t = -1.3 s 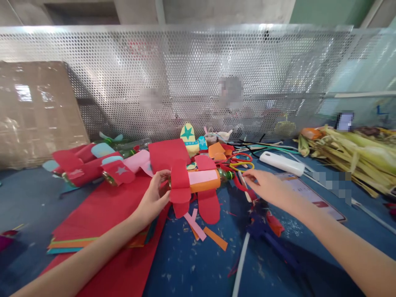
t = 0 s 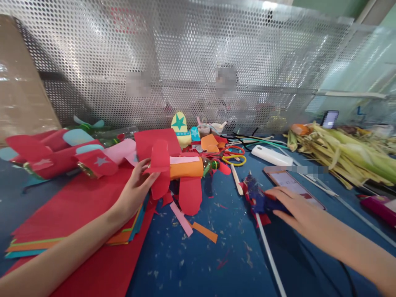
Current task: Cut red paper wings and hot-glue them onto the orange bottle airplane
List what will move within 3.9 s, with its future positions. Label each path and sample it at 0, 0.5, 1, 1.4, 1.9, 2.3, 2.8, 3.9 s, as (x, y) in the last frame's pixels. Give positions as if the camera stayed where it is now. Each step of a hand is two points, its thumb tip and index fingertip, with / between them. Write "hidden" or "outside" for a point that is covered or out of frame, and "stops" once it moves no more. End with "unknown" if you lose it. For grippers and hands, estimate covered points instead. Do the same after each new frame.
blue hot glue gun: (259, 199) (259, 193) (263, 192) stops
red paper scrap: (262, 217) (262, 217) (254, 206) (249, 195) (249, 196) (248, 194) (247, 152) (235, 147)
right hand: (275, 207)/(263, 195) (263, 203)/(259, 194) (256, 216)/(258, 215) (268, 218)/(254, 215) (261, 216)/(256, 218) (264, 213)/(251, 214) (259, 153)/(262, 158) (234, 171)/(231, 172)

